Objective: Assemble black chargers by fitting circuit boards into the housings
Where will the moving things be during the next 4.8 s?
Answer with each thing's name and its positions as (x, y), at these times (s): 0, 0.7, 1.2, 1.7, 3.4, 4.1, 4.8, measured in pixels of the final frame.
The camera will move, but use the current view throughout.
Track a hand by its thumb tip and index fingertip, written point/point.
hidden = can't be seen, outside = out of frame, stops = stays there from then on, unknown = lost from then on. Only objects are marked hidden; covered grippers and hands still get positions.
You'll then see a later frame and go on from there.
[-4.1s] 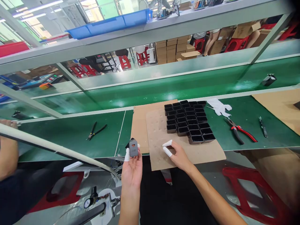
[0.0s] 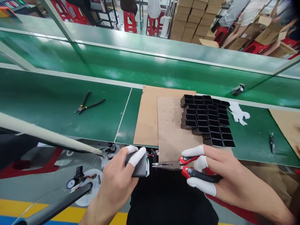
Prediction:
black charger housing: (137, 165) (145, 171) (151, 145) (139, 129) (138, 124) (133, 129) (133, 172)
green circuit board with black plug cap: (148, 164) (154, 167) (155, 143) (158, 130) (152, 125) (155, 126) (162, 166)
red and black needle-nose pliers: (187, 167) (196, 176) (186, 148) (184, 134) (249, 132) (246, 139) (246, 139)
left hand: (132, 165)/(142, 149) (144, 163)/(152, 156) (147, 139)/(153, 132) (136, 130)/(140, 121) (147, 125)/(139, 118) (143, 128)/(137, 124) (150, 178)/(144, 162)
right hand: (192, 177)/(195, 176) (201, 186)/(208, 187) (188, 154)/(190, 153) (182, 136)/(188, 140) (262, 134)/(257, 135) (153, 133)/(153, 123) (174, 151)/(163, 168)

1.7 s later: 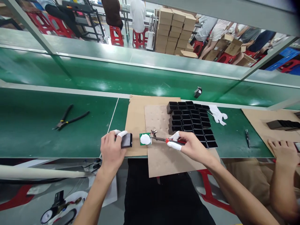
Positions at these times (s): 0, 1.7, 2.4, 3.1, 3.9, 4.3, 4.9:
black charger housing: (126, 141) (126, 135) (120, 141) (116, 190) outside (168, 223) (168, 221)
green circuit board with black plug cap: (146, 139) (141, 134) (143, 135) (149, 178) (190, 205) (200, 196) outside
red and black needle-nose pliers: (170, 141) (228, 132) (227, 139) stops
left hand: (123, 141)/(126, 131) (135, 135)/(127, 129) (129, 139)/(124, 135) (133, 193)/(129, 176) (190, 222)/(177, 207) (180, 212)/(170, 206) (176, 208)/(172, 202)
right hand: (167, 143)/(173, 146) (237, 133)/(234, 134) (141, 143)/(140, 133) (156, 161)/(147, 180) outside/(189, 193) outside/(197, 178) outside/(189, 224)

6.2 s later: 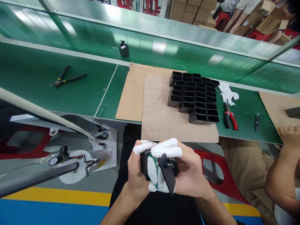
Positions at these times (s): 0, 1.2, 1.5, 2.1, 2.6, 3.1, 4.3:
black charger housing: (145, 164) (144, 164) (144, 164) (145, 164) (149, 162) (157, 149) (163, 144)
green circuit board with black plug cap: (154, 171) (154, 171) (153, 170) (153, 168) (152, 155) (158, 132) hidden
left hand: (156, 162)/(153, 150) (159, 160)/(152, 151) (154, 159)/(154, 150) (163, 161)/(152, 151) (166, 163)/(158, 148) (146, 152)/(147, 138) (154, 150)/(153, 139)
right hand: (149, 193)/(155, 158) (151, 195)/(157, 160) (149, 192)/(155, 160) (149, 181)/(153, 156) (159, 185)/(159, 139) (164, 162)/(169, 137) (168, 129)/(165, 122)

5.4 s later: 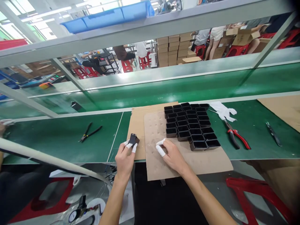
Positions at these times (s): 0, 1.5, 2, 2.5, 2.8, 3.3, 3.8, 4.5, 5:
black charger housing: (135, 141) hidden hidden (105, 141) (96, 155) (121, 145) (128, 142) (131, 139) (130, 120)
green circuit board with black plug cap: (133, 138) hidden hidden hidden hidden (114, 142) (126, 138) (130, 135) hidden
right hand: (158, 147)/(158, 149) outside unknown

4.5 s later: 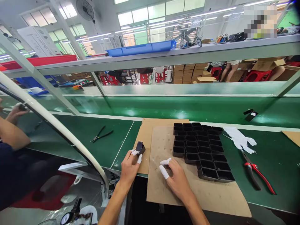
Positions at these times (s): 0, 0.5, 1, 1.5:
black charger housing: (140, 149) (142, 132) (142, 138) (131, 139)
left hand: (140, 155)/(140, 151) (136, 139)/(141, 132) (142, 143)/(141, 139) (126, 146)/(131, 140)
right hand: (162, 166)/(161, 166) (164, 160)/(163, 161) (163, 161)/(162, 161) (162, 161)/(161, 162)

